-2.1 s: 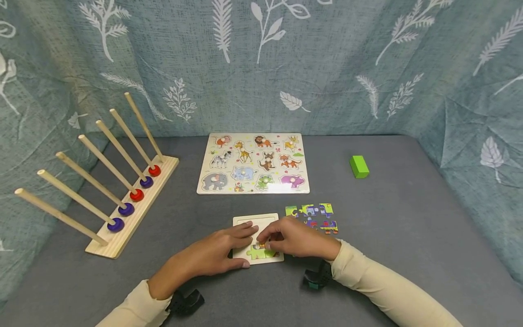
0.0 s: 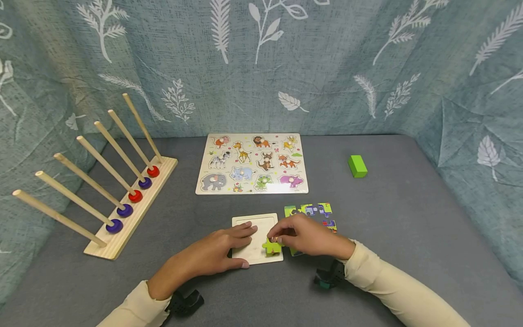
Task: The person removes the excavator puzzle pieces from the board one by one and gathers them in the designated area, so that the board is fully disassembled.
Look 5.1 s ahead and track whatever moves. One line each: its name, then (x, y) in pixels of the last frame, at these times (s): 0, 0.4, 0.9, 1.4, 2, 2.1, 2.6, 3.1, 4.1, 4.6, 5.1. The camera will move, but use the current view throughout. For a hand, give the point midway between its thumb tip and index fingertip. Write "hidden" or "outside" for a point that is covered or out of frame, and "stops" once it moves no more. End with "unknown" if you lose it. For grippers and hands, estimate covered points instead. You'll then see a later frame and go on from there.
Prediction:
green jigsaw piece: (272, 247) (286, 243) (301, 247) (309, 249) stops
right hand: (262, 237) (275, 234) (289, 237) (298, 240) (300, 238) (301, 238) (293, 233) (269, 238) (258, 238) (256, 243) (258, 243)

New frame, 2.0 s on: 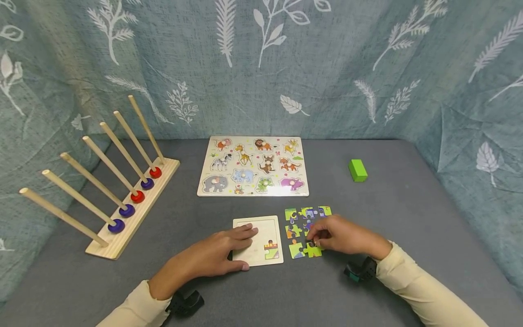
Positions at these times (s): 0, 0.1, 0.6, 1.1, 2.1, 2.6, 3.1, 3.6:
green jigsaw corner piece with red and yellow detail: (271, 250) (271, 250) (271, 250) (271, 250) (272, 249) (271, 250) (271, 252) (293, 235)
right hand: (301, 240) (302, 239) (295, 234) (270, 239) (259, 239) (257, 244) (259, 244) (279, 227)

